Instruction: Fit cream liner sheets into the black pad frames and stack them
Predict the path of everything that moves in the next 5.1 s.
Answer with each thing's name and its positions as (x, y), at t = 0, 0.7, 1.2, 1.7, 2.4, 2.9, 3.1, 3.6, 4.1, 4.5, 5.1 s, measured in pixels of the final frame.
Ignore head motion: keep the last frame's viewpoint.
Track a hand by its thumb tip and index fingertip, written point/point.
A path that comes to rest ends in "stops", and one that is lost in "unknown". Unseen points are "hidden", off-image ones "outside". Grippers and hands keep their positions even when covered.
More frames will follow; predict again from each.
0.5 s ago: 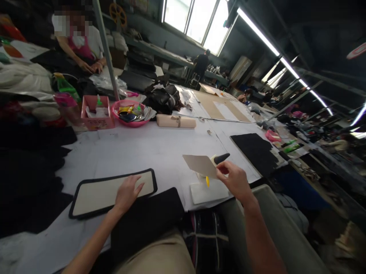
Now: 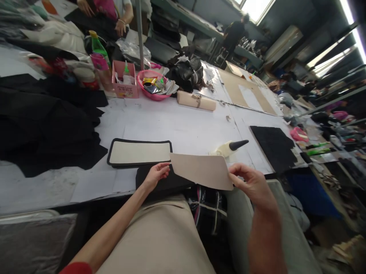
cream liner sheet: (201, 170) (175, 179) (163, 180) (163, 178) stops
left hand: (170, 167)/(169, 165) (150, 185)/(145, 189) (142, 186)/(136, 190) (142, 182)/(136, 185) (142, 181)/(137, 185) (141, 181)/(137, 184) stops
right hand: (227, 174)/(228, 175) (202, 175)/(204, 179) (191, 175)/(191, 176) (191, 173)/(190, 174) stops

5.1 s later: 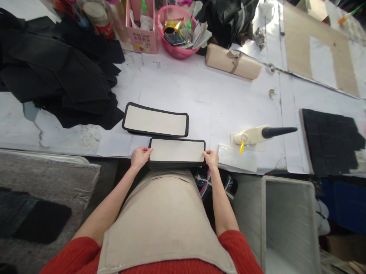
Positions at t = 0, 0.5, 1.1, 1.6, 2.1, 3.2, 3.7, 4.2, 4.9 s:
left hand: (152, 149)/(150, 153) (152, 149)/(150, 153) (152, 149)/(149, 153) (152, 150)/(150, 153) (152, 148)/(148, 151) (165, 157)/(164, 142) (165, 158)/(164, 144) (165, 157)/(164, 143) (165, 159)/(166, 147)

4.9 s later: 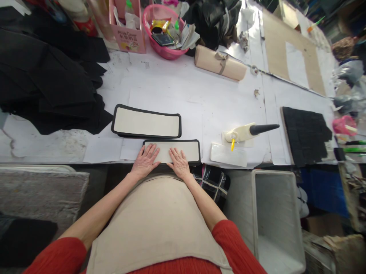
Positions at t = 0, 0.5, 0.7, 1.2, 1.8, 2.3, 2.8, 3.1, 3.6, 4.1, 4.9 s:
cream liner sheet: (171, 151) (171, 151) (171, 151) (171, 151) (169, 152) (171, 154) (153, 130) (149, 124) (147, 122) stops
black pad frame: (171, 152) (171, 152) (171, 152) (171, 152) (169, 153) (171, 155) (153, 131) (149, 125) (147, 123) stops
left hand: (159, 161)/(160, 149) (159, 161)/(159, 147) (159, 161)/(159, 147) (158, 161)/(158, 148) (147, 159)/(143, 151) (145, 156)/(141, 154) (121, 130)/(116, 128) (118, 123)/(114, 120) (113, 121)/(111, 119) (156, 153)/(152, 155) (164, 157)/(160, 159)
right hand: (167, 163)/(169, 151) (159, 166)/(159, 152) (161, 166)/(161, 151) (179, 159)/(181, 148) (194, 158)/(199, 151) (199, 158)/(200, 153) (187, 135)/(188, 129) (181, 129)/(182, 123) (181, 128)/(181, 124) (216, 155)/(215, 155) (212, 152)/(213, 153)

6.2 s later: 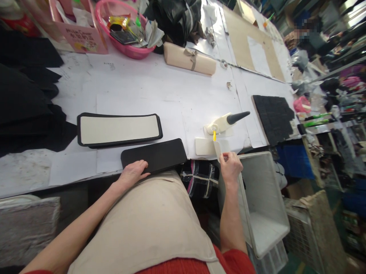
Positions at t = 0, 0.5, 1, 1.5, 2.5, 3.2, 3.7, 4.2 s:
cream liner sheet: (218, 151) (215, 154) (202, 161) (187, 180) (160, 162) (152, 161) (154, 159) (154, 158)
left hand: (148, 172)/(146, 170) (149, 173)/(146, 171) (161, 158)/(161, 156) (158, 157)/(159, 153) (128, 168)/(124, 171) (123, 167)/(119, 170) (126, 165)/(122, 168) (126, 163)/(123, 167)
right hand: (223, 154)/(222, 156) (228, 163)/(228, 165) (228, 177)/(231, 181) (214, 191)/(216, 196) (193, 157)/(194, 159) (184, 153)/(183, 155) stops

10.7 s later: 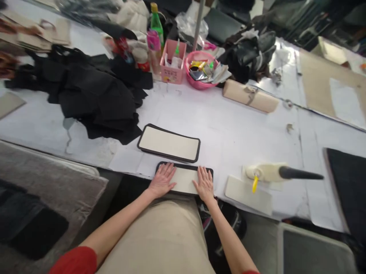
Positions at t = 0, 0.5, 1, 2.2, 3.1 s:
left hand: (175, 183)/(176, 172) (169, 181)/(170, 168) (165, 183)/(163, 169) (159, 180)/(157, 171) (161, 178)/(157, 174)
right hand: (193, 179)/(198, 167) (177, 185)/(179, 171) (180, 185)/(181, 171) (213, 192)/(213, 189) (212, 193)/(213, 194)

